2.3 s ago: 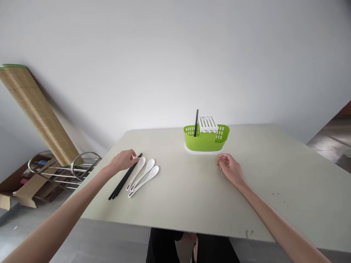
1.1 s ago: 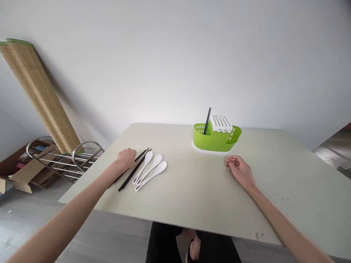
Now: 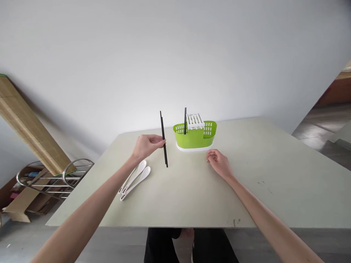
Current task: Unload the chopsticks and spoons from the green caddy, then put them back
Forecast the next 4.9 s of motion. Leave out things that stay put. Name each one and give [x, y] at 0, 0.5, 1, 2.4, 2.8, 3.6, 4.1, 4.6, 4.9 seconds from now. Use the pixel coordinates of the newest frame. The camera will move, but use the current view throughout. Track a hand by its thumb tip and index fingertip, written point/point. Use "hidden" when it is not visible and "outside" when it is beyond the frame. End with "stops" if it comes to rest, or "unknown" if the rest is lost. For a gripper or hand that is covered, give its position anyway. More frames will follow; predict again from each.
pair of black chopsticks: [164, 140] [172, 144] [164, 151] [157, 150] [159, 151] [163, 149] [162, 149] [151, 130] [163, 109]
left hand: [166, 142]/[163, 142] [174, 149]/[170, 148] [170, 152]/[167, 153] [161, 136]/[153, 150] [162, 136]/[157, 152] [163, 140]/[168, 151] [162, 140]/[168, 148] [149, 118]/[154, 130] [165, 100]/[167, 113]

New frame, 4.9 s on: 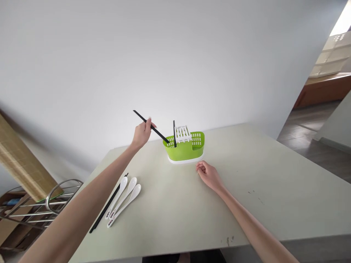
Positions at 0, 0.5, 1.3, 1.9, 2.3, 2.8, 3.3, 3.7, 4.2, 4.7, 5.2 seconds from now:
pair of black chopsticks: [151, 126] [168, 134] stops
pair of black chopsticks: [110, 202] [110, 202] [110, 202] [110, 202] [103, 209] [98, 191] [151, 175] [160, 179] [159, 182] [137, 132] [161, 132]
left hand: [152, 118]/[156, 130] [172, 130]/[170, 134] [147, 141]/[145, 144] [117, 193]/[113, 198] [111, 198]/[110, 202] [104, 186]/[106, 189] [154, 175]/[151, 177] [161, 181]/[159, 184] [163, 187]/[159, 190] [144, 133]/[141, 135] [165, 136]/[162, 136]

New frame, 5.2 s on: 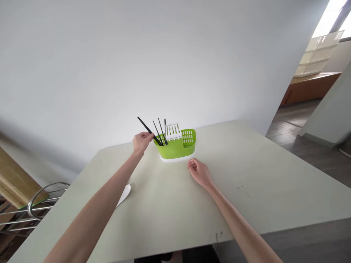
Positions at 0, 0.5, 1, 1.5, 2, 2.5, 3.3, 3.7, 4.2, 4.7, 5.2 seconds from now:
white soup spoon: [106, 200] [106, 200] [106, 200] [106, 200] [104, 192] [129, 185] [153, 140] stops
white soup spoon: [115, 201] [115, 201] [115, 201] [115, 201] [115, 201] [115, 201] [115, 201] [115, 201] [115, 201] [110, 199] [114, 194]
left hand: [155, 135]/[151, 136] [159, 137]/[154, 138] [126, 148]/[126, 149] [109, 204]/[104, 209] [102, 195]/[104, 200] [128, 192]/[131, 197] [107, 188]/[112, 191] [109, 189]/[113, 193] [112, 190]/[116, 192] [116, 193]/[111, 199] [113, 194]/[118, 194]
right hand: [190, 167]/[188, 166] [190, 165]/[188, 165] [190, 168]/[189, 167] [193, 172]/[192, 169] [174, 185]/[174, 178] [133, 186]/[134, 185] [151, 137]/[154, 137] [155, 146]/[154, 140] [153, 150]/[153, 146] [167, 216]/[162, 215] [132, 207]/[138, 193]

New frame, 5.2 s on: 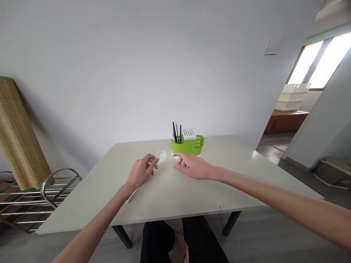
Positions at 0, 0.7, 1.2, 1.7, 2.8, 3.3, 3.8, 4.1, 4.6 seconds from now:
white soup spoon: [155, 161] [181, 131] [177, 138] stops
white soup spoon: [132, 195] [132, 195] [132, 195] [139, 182] [170, 146] [177, 136] [175, 140] [177, 142] [178, 141]
left hand: [158, 159]/[156, 162] [144, 182]/[140, 173] [142, 185]/[140, 177] [141, 184]/[137, 188] [157, 164]/[161, 167] [146, 166]/[147, 171] stops
right hand: [174, 165]/[173, 161] [186, 124]/[187, 129] [175, 136]/[177, 136] [172, 141]/[174, 139] [176, 140]/[178, 146] [179, 131]/[181, 132] [175, 139]/[178, 140] [176, 143]/[177, 140] [189, 146]/[185, 134]

